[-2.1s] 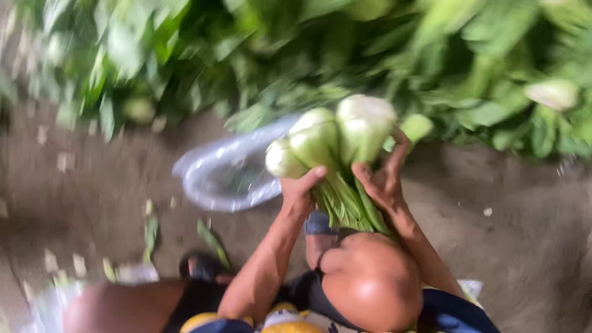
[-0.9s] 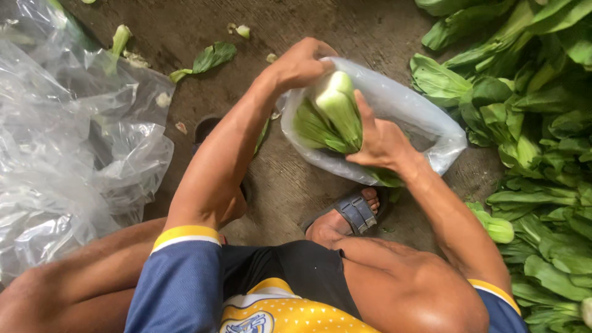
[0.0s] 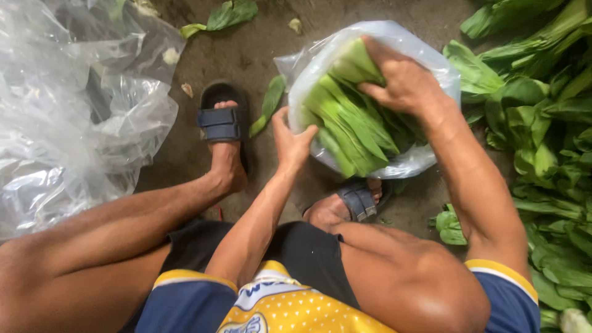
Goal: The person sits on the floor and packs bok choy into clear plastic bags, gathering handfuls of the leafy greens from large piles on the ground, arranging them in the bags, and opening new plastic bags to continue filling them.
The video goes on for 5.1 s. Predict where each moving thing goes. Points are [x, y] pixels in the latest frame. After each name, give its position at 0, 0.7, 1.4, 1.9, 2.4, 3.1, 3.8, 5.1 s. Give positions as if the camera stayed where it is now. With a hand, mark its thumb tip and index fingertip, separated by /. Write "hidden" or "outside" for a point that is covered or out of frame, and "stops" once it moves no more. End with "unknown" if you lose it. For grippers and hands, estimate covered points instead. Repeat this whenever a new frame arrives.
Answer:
clear plastic bag with rolled rim: [372, 100] [366, 101] [369, 108] [375, 110] [375, 128] [393, 197] stops
bunch of bok choy: [356, 111] [366, 101] [350, 123] [351, 124] [359, 122] [321, 107] stops
bunch of bok choy: [450, 225] [450, 225] [450, 225] [450, 225] [450, 225] [451, 238] [407, 220] [381, 176]
left hand: [322, 120]/[291, 100] [295, 138]/[285, 96] [344, 53]/[321, 19] [355, 59]/[364, 32] [328, 148]/[373, 125] [338, 178]/[374, 154] [428, 279]/[450, 250] [409, 222]/[429, 185]
right hand: [358, 90]/[365, 34] [314, 134]/[309, 120] [346, 91]/[357, 67] [337, 99]/[340, 73] [465, 156]/[481, 135] [488, 245]/[514, 271] [538, 319]/outside [539, 265]/outside

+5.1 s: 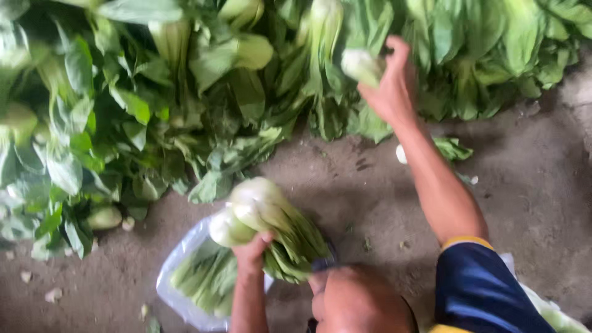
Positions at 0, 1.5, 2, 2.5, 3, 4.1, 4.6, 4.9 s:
clear plastic bag with rolled rim: [208, 275] [233, 248] [239, 239] [237, 226] [241, 228] [256, 225] [248, 238] [219, 262]
bunch of bok choy: [266, 227] [216, 239] [247, 228] [245, 213] [248, 209] [251, 228] stops
left hand: [269, 232]/[254, 204] [240, 254]/[229, 233] [268, 235]/[256, 206] [255, 193]/[253, 187] [289, 222]/[288, 205] [278, 200]/[256, 182] [184, 301]/[180, 303] [167, 318]/[150, 316]
right hand: [362, 84]/[393, 38] [266, 193]/[265, 190] [266, 191]/[264, 187] [256, 180]/[259, 176] [286, 203]/[288, 188] [296, 198]/[300, 190] [266, 181]/[264, 177] [315, 196]/[309, 176]

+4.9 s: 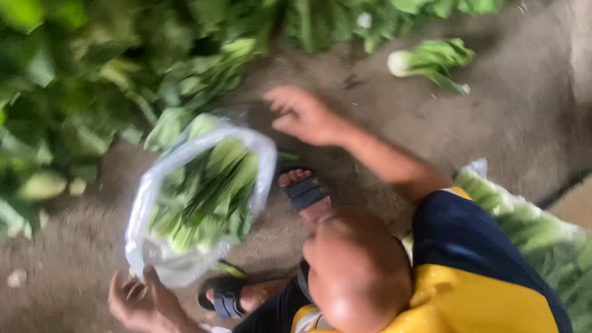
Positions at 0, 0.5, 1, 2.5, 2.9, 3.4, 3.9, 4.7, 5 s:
clear plastic bag with rolled rim: [202, 202] [202, 202] [202, 202] [202, 202] [202, 202] [202, 202] [202, 202] [202, 202] [186, 148]
bunch of bok choy: [430, 62] [313, 152] [288, 149] [252, 128] [231, 154] [212, 171] [221, 133] [161, 158] [170, 201]
left hand: [147, 268]/[126, 271] [339, 138]/[322, 121] [304, 135]/[279, 117] [254, 133]/[227, 113] [255, 163]/[219, 133] [223, 175]/[195, 153] [224, 158]/[155, 156] [167, 223]/[116, 244] [126, 233]/[134, 224]
right hand: [291, 114]/[280, 89] [353, 66]/[358, 48] outside [278, 112]/[260, 67] [257, 145]/[217, 84] outside [257, 98]/[235, 10] [180, 190]/[120, 120] [205, 194]/[121, 175]

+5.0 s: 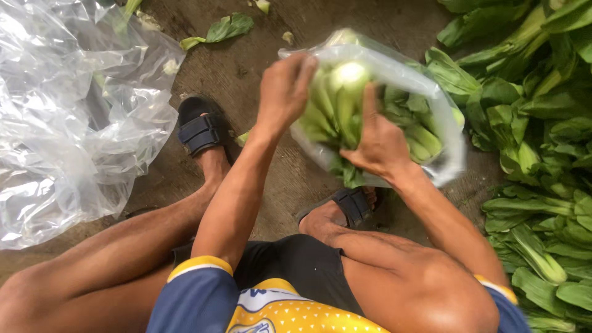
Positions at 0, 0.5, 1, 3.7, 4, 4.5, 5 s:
clear plastic bag with rolled rim: [379, 111] [377, 102] [379, 98] [469, 246] stops
bunch of bok choy: [344, 111] [354, 116] [357, 119] [314, 119] stops
bunch of bok choy: hidden hidden hidden [446, 243] [489, 281] [426, 248] [448, 237]
left hand: [316, 62]/[314, 61] [351, 25]/[347, 27] [346, 32]/[347, 21] [459, 264]/[469, 234] [470, 293]/[498, 251] [438, 257]/[441, 228] [455, 251]/[457, 221]
right hand: [347, 147]/[396, 77] [346, 89]/[358, 43] [344, 77]/[341, 37] unknown

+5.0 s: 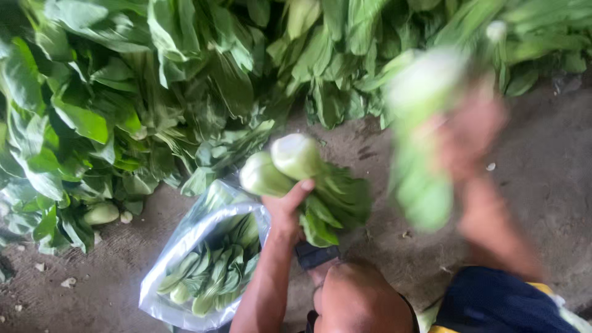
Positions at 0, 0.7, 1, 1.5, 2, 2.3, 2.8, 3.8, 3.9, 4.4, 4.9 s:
clear plastic bag with rolled rim: [205, 259] [205, 259] [205, 259] [205, 259] [205, 259] [195, 250] [187, 249] [169, 253] [180, 253] [183, 257] [179, 258]
bunch of bok choy: [303, 183] [297, 208] [235, 208] [182, 261] [143, 285] [221, 232] [204, 234] [228, 237] [224, 238] [228, 242] [223, 245]
left hand: [310, 185]/[296, 166] [303, 212]/[288, 185] [269, 210]/[252, 188] [270, 245]/[241, 218] [200, 292]/[185, 269] [256, 243]/[239, 216] [253, 227]/[212, 201] [258, 195]/[240, 190] [255, 192]/[237, 189] [256, 195]/[245, 178] [263, 194]/[252, 183]
right hand: [414, 117]/[422, 67] [468, 12]/[500, 6] [474, 23]/outside [257, 211]/[257, 164] [231, 193]/[233, 155] [249, 182]/[253, 184] [226, 187]/[233, 185] [198, 206]/[209, 183] [205, 204]/[218, 186] [215, 203]/[238, 200] [214, 204]/[246, 195]

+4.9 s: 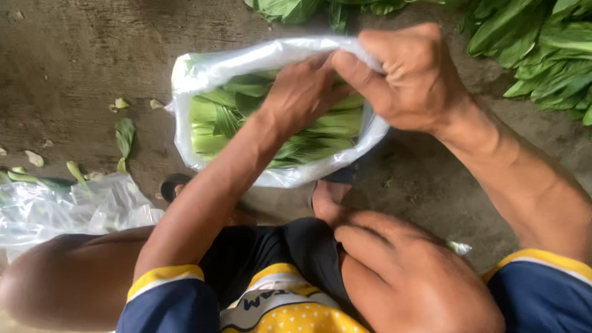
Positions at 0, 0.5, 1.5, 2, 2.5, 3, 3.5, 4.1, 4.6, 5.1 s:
clear plastic bag with rolled rim: [279, 111] [278, 124] [318, 129] [298, 144] [275, 131] [236, 125] [224, 128] [262, 138] stops
bunch of bok choy: [324, 128] [311, 133] [273, 120] stops
bok choy with large white base: hidden hidden hidden hidden hidden hidden hidden hidden [447, 140] [366, 124]
left hand: [357, 85]/[345, 59] [339, 74]/[334, 58] [368, 114]/[354, 74] [380, 131]/[370, 90] [154, 119]/[144, 107] [128, 94]/[124, 104] [121, 74]/[98, 40] [236, 101]/[225, 77] [425, 116]/[504, 68] [399, 144]/[381, 92]
right hand: [340, 58]/[378, 76] [331, 71]/[367, 84] [358, 88]/[387, 96] [371, 89]/[395, 104] [415, 97]/[400, 110] [373, 99]/[367, 90] [308, 144]/[325, 104] [433, 16]/outside [531, 44]/[528, 59] outside

